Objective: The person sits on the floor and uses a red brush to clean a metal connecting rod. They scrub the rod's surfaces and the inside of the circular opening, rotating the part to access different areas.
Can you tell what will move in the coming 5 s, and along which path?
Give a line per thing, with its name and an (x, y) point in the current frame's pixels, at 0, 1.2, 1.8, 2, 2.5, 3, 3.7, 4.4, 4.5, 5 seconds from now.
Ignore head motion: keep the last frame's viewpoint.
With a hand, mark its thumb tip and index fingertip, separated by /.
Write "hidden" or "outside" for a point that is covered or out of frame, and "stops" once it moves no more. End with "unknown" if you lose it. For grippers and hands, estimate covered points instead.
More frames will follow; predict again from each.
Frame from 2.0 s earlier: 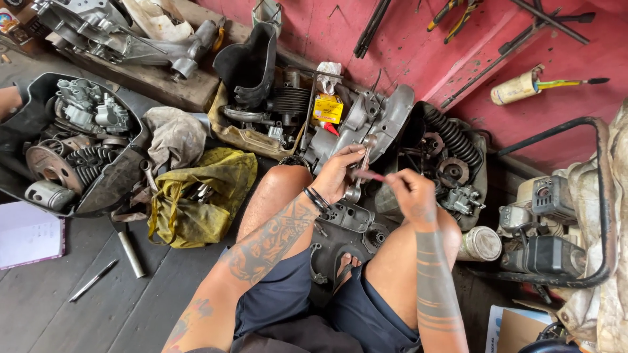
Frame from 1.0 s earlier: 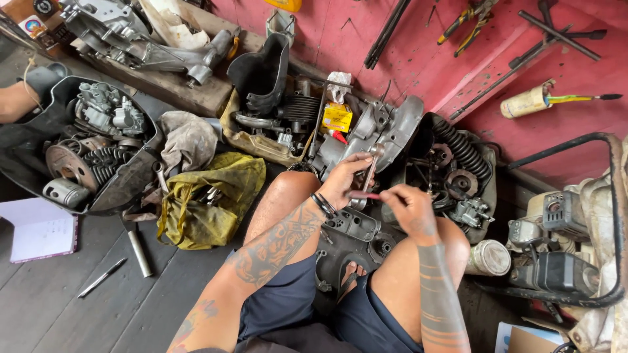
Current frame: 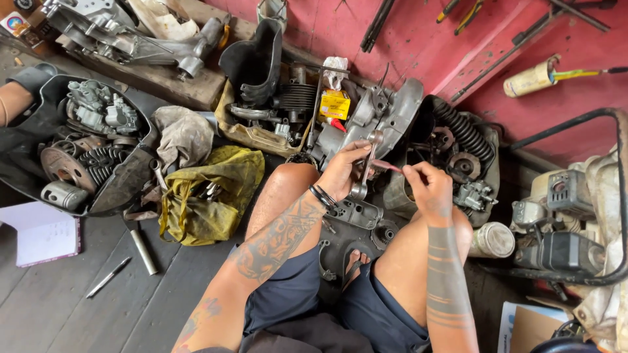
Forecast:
red brush: (391, 167) (393, 172) (392, 169) (364, 189) (387, 173) (384, 174) (390, 170) (372, 188) stops
right hand: (410, 168)/(405, 178) (406, 171)/(408, 181) (404, 168)/(407, 175) (376, 182)/(382, 188) (401, 169)/(405, 178) (395, 172)/(399, 179) (404, 167)/(407, 174) (382, 183)/(389, 186) stops

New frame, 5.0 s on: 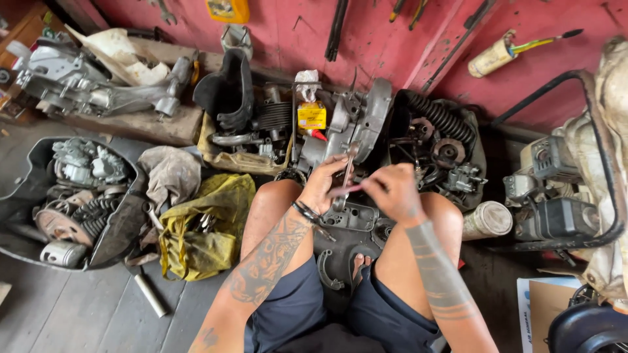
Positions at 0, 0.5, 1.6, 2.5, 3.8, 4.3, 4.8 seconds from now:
metal connecting rod: (346, 176) (357, 188) (370, 198) (394, 178) (384, 187) (388, 184) (381, 180)
red brush: (353, 188) (378, 189) (387, 207) (405, 187) (393, 223) (409, 192) (387, 206)
left hand: (347, 158)/(349, 156) (362, 170)/(367, 168) (372, 190)/(373, 182) (396, 172)/(399, 167) (384, 178)/(389, 171) (392, 181)/(395, 169) (382, 175)/(385, 167)
right hand: (362, 182)/(369, 187) (395, 183)/(404, 189) (401, 195)/(402, 206) (420, 178)/(421, 188) (398, 216)/(412, 223) (419, 194)/(432, 213) (398, 203)/(415, 218)

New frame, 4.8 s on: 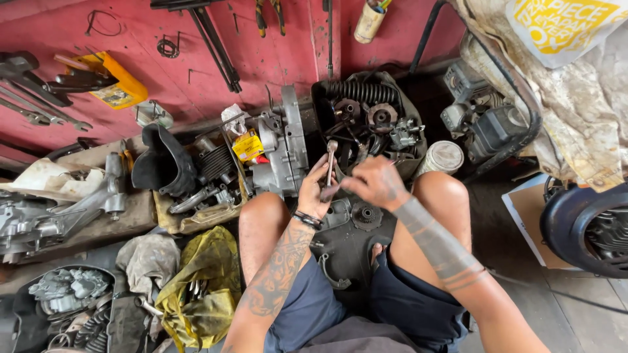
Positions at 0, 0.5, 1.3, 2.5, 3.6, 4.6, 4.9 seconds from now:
red brush: (337, 188) (336, 185) (345, 167) (350, 164) (337, 195) stops
right hand: (343, 181)/(366, 185) (341, 179)/(363, 183) (351, 164)/(369, 168) (359, 159)/(380, 166) (336, 188)/(361, 189) stops

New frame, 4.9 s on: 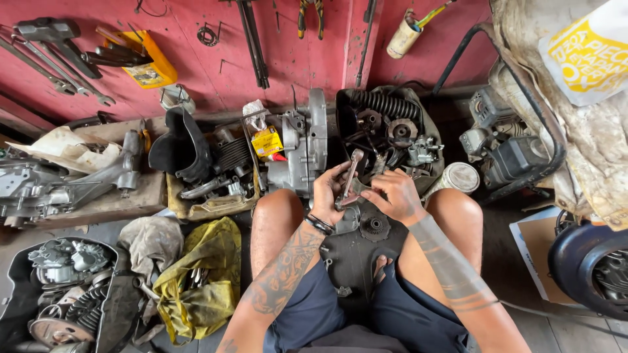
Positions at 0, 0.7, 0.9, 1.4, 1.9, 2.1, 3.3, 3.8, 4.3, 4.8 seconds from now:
red brush: (355, 198) (358, 190) (356, 196) (373, 176) (363, 185) (355, 199) (351, 202) (368, 178) (356, 186) (351, 202)
right hand: (359, 191)/(380, 197) (363, 185)/(384, 192) (360, 191)/(380, 194) (379, 172)/(399, 180) (370, 180)/(390, 186) (360, 193)/(380, 195) (355, 196)/(376, 197) (374, 174)/(394, 181) (365, 181)/(384, 187) (354, 196)/(374, 198)

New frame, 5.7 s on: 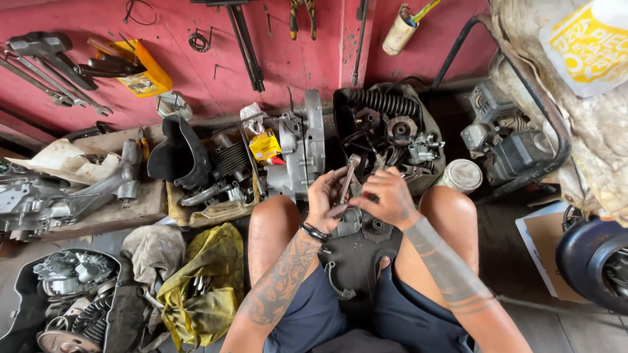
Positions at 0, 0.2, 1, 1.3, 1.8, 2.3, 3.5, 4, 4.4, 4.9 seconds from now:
red brush: (344, 207) (355, 187) (351, 191) (349, 187) (345, 203) (360, 177) (357, 174) (361, 161) (362, 164) (357, 169)
right hand: (348, 201)/(367, 199) (362, 182)/(379, 185) (357, 186)/(375, 188) (354, 181)/(377, 185) (348, 198)/(367, 197) (366, 173)/(387, 180) (363, 170)/(383, 178) (371, 159)/(386, 167) (367, 162)/(386, 166) (366, 167)/(381, 173)

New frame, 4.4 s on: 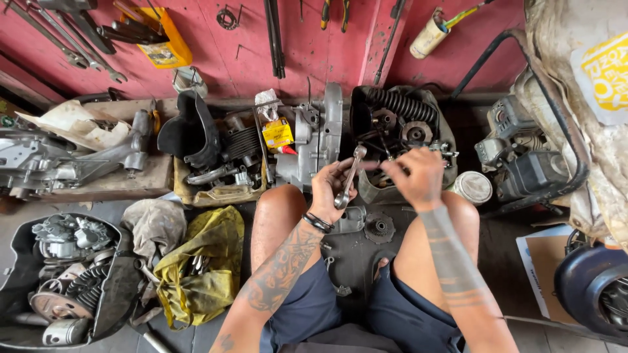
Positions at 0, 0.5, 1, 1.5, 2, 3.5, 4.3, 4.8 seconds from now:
red brush: (374, 165) (368, 169) (350, 200) (373, 171) (376, 168) (374, 165) (359, 195) (361, 197)
right hand: (380, 163)/(398, 171) (378, 169)/(392, 177) (354, 195)/(372, 196) (381, 169)/(399, 179) (384, 168)/(397, 175) (383, 162)/(397, 170) (363, 189)/(378, 189) (360, 190)/(378, 190)

